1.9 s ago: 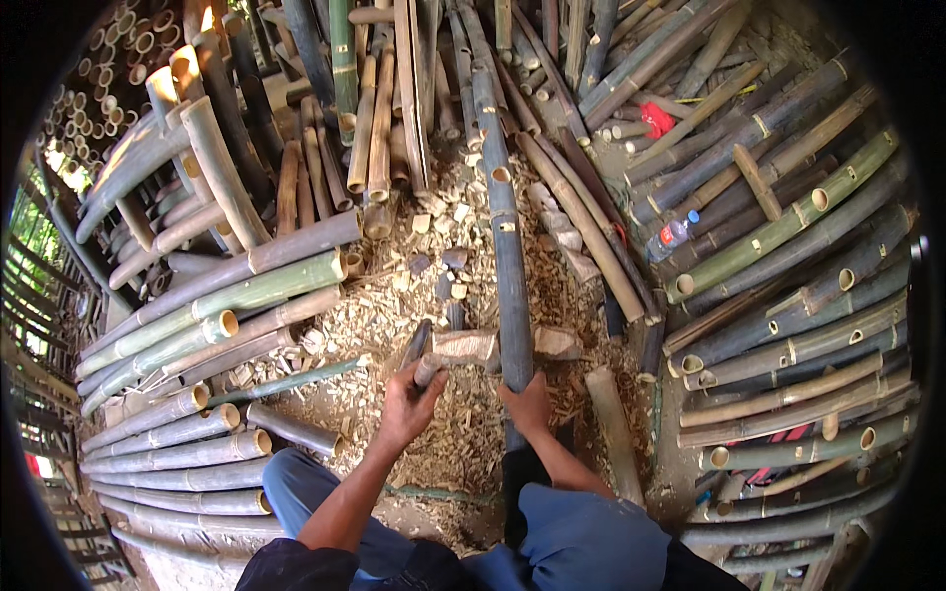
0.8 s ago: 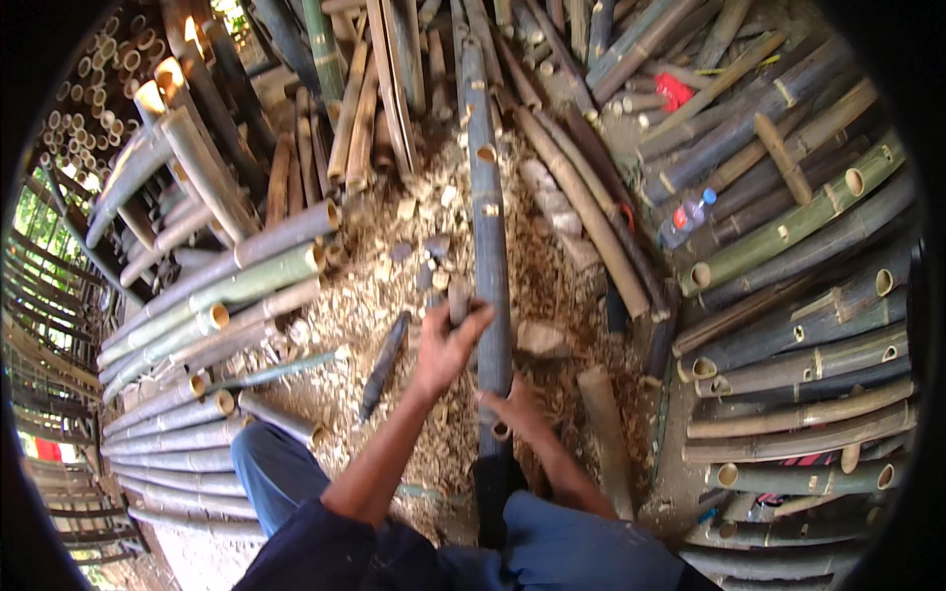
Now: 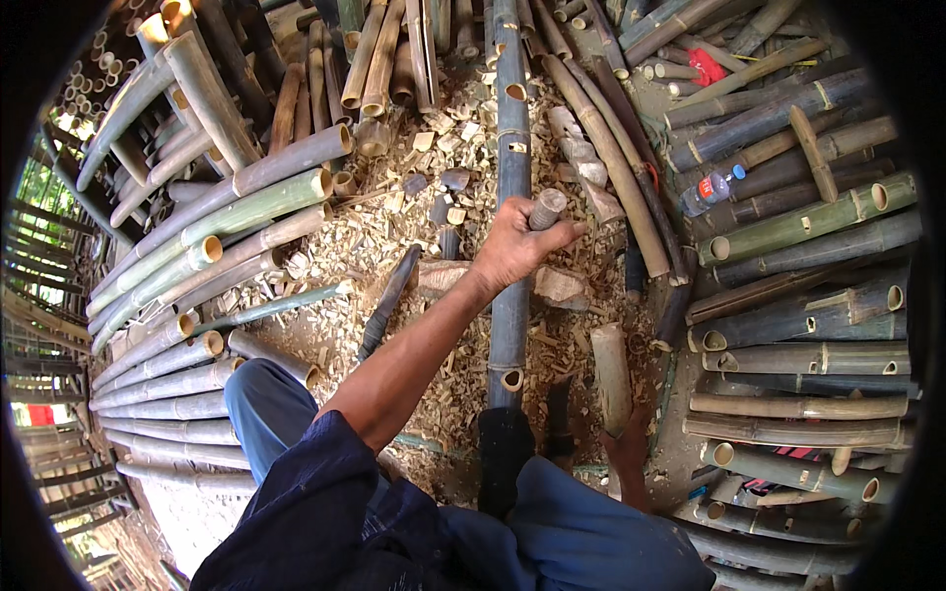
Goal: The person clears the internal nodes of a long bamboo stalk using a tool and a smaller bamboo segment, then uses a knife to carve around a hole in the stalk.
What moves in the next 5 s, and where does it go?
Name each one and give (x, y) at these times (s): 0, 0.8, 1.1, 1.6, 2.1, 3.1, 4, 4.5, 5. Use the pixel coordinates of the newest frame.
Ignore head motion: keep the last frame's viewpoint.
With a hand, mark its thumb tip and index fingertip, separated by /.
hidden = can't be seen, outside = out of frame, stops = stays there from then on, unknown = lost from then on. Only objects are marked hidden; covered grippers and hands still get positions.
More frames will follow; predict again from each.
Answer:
wooden-handled chisel: (537, 225) (543, 247) (538, 225) (537, 220) (542, 211) (554, 231) (556, 225) (567, 198) (579, 340)
thick pale bamboo mallet: (615, 402) (624, 397) (714, 302) (709, 286) (850, 172) (753, 246) (767, 223) (672, 177) (675, 375)
left hand: (580, 232)/(570, 244) (580, 256)/(562, 265) (579, 233)/(568, 247) (581, 226)/(570, 244) (580, 220)/(567, 232) (593, 237)/(578, 250) (595, 233)/(582, 246) (602, 211)/(594, 217) (575, 356)/(596, 325)
right hand: (602, 435)/(634, 409) (609, 434)/(635, 400) (702, 399)/(720, 311) (703, 390)/(728, 279) unknown

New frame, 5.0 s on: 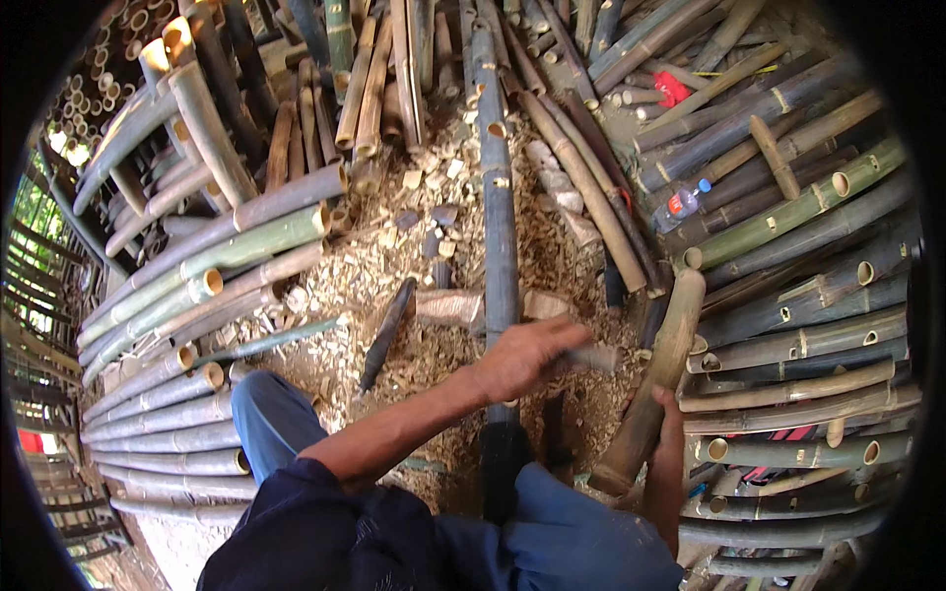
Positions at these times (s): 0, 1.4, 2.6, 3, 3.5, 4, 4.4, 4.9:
wooden-handled chisel: (569, 350) (551, 327) (562, 357) (548, 387) (550, 351) (549, 390) (553, 376) (555, 289)
thick pale bamboo mallet: (661, 377) (731, 381) (650, 387) (635, 395) (610, 354) (647, 406) (643, 402) (658, 371)
left hand: (566, 365)/(584, 335) (573, 347)/(564, 333) (572, 375)/(572, 355) (544, 408)/(556, 384) (559, 361)/(563, 346) (546, 417)/(562, 399) (552, 394)/(560, 374) (574, 295)/(566, 301)
right hand: (654, 394)/(643, 390) (673, 445)/(715, 402) (609, 452)/(643, 417) (594, 461)/(625, 425) (574, 435)/(629, 392) (600, 466)/(639, 432) (604, 466)/(646, 432) (601, 447)/(646, 407)

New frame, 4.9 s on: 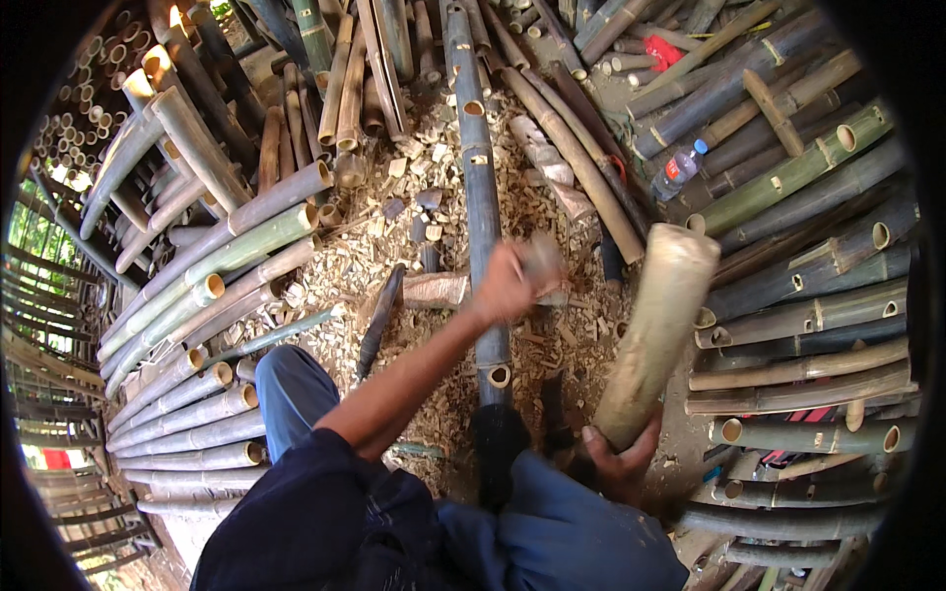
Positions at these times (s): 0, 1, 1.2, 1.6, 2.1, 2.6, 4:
wooden-handled chisel: (531, 266) (512, 210) (523, 217) (542, 215) (602, 390) (478, 205) (474, 219)
thick pale bamboo mallet: (649, 347) (799, 314) (792, 316) (600, 191) (683, 243) (664, 277) (602, 212)
left hand: (551, 270)/(544, 277) (552, 214)/(537, 230) (559, 223)/(541, 236) (562, 217)/(561, 221) (590, 367)/(593, 364) (522, 206)/(511, 228) (519, 215)/(504, 240)
right hand: (588, 431)/(638, 387) (788, 329)/(798, 284) (821, 307)/(817, 260) (595, 213)/(614, 167) (680, 277)/(690, 251) (661, 319)/(675, 287) (610, 273)/(632, 216)

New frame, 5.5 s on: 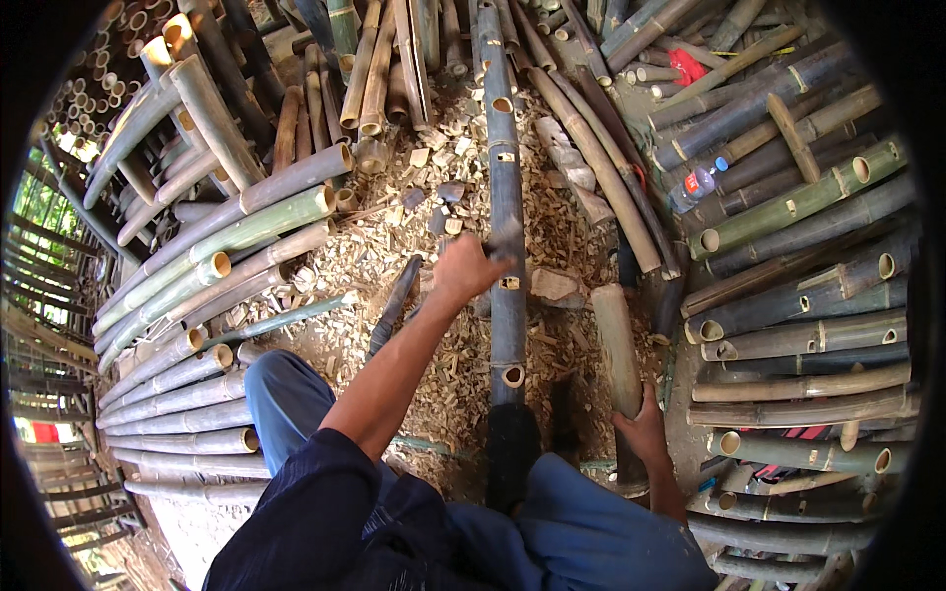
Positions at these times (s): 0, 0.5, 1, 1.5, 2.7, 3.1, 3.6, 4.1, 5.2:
long dark bamboo stalk with cut holes: (507, 207) (507, 207) (507, 207) (507, 207) (488, 249) (501, 250) (500, 237) stops
wooden-handled chisel: (495, 248) (410, 234) (374, 288) stops
large dark-handled knife: (393, 307) (393, 307) (393, 307) (393, 307) (393, 307) (393, 307) (393, 302) (419, 293) (631, 305)
left hand: (508, 265)/(485, 261) (432, 247)/(421, 251) (445, 305)/(439, 262) (458, 305)/(460, 268) (454, 303)/(458, 269) (454, 305)/(453, 269) (413, 334)/(384, 307) (420, 355)/(404, 337) (479, 327)/(477, 329)
right hand: (610, 414)/(638, 383) (628, 416)/(655, 386) (551, 480)/(560, 470) (526, 528)/(544, 520) (539, 524)/(555, 515) (563, 523)/(571, 517) (605, 436)/(610, 435) (528, 348)/(523, 336) (648, 331)/(644, 319)

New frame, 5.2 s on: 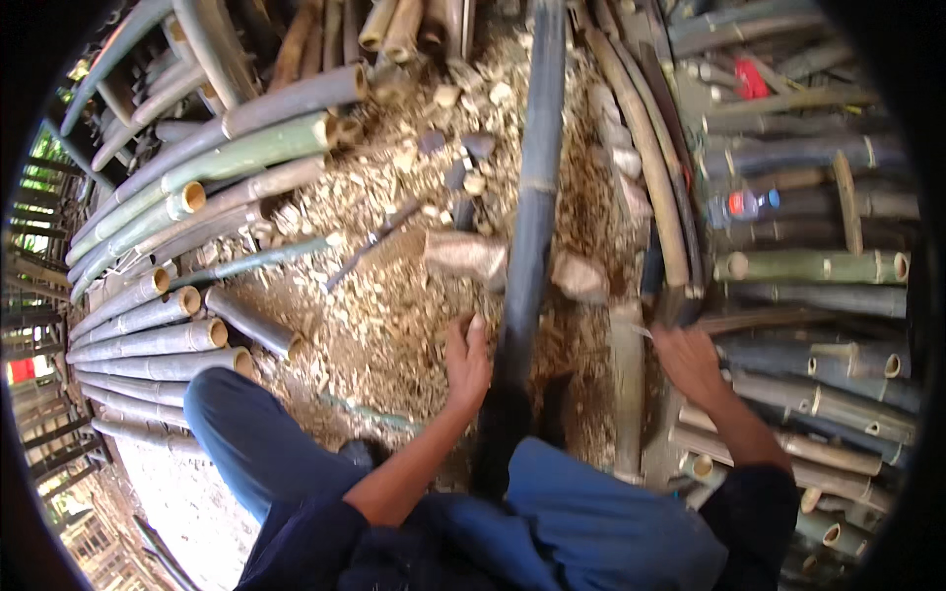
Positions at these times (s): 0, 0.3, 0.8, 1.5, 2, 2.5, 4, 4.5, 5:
large dark-handled knife: (661, 328) (605, 287) (572, 306) (557, 325) (557, 325) (557, 325) (557, 325) (558, 304) (618, 313)
short gray bamboo segment: (254, 322) (254, 322) (258, 310) (401, 234) (445, 254) (450, 245) (450, 292) (431, 282) (450, 249)
left hand: (486, 309)/(481, 307) (419, 283)/(411, 274) (281, 312)/(255, 322) (406, 258)/(424, 215) (446, 254)/(419, 235) (471, 262)/(446, 204) (415, 265)/(417, 237) (416, 239)/(409, 214) (524, 247)/(481, 204)
right hand: (663, 350)/(661, 336) (610, 319)/(625, 292) (572, 331)/(591, 311) (483, 296)/(463, 289) (519, 315)/(514, 298) (575, 290)/(560, 263) (529, 342)/(549, 315) (557, 319)/(567, 312) (587, 325)/(593, 316)

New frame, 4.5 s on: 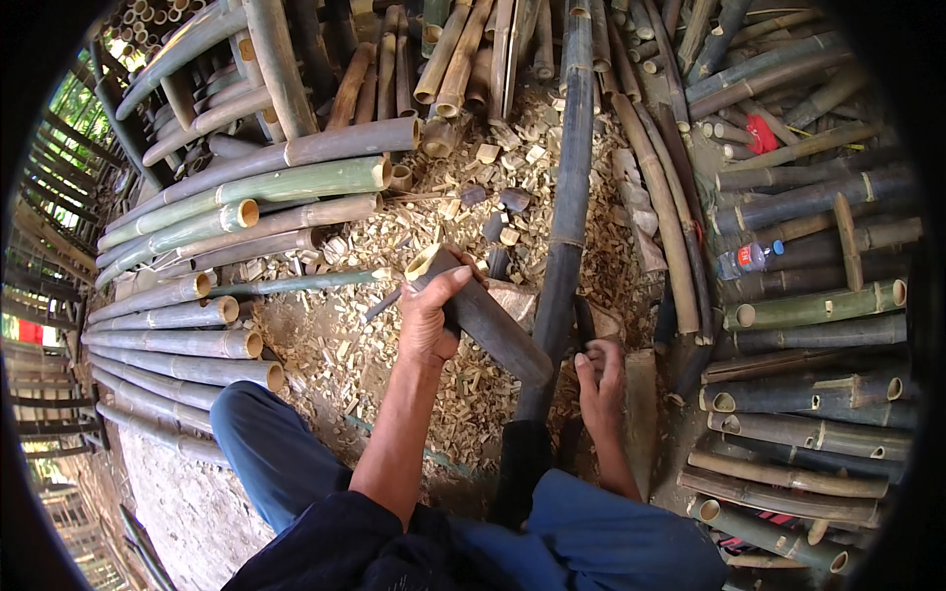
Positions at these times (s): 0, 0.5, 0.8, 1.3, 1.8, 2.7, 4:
long dark bamboo stalk with cut holes: (562, 269) (562, 269) (562, 269) (562, 269) (562, 269) (562, 269) (567, 244)
large dark-handled knife: (587, 332) (634, 348) (630, 299) (585, 297) (575, 305) (681, 340) (535, 259)
short gray bamboo segment: (477, 315) (504, 283) (619, 354) (598, 353) (598, 351) (577, 399) (332, 334)
left hand: (469, 275)/(462, 255) (561, 287)/(528, 250) (674, 398)/(693, 341) (657, 398)/(666, 344) (650, 396)/(663, 341) (599, 469)/(616, 450) (507, 302)/(496, 294)
right hand: (580, 361)/(589, 356) (606, 370)/(612, 363) (615, 364)/(614, 360) (613, 364)/(615, 357) (620, 364)/(623, 350) (664, 385)/(684, 384) (522, 364)/(543, 347)

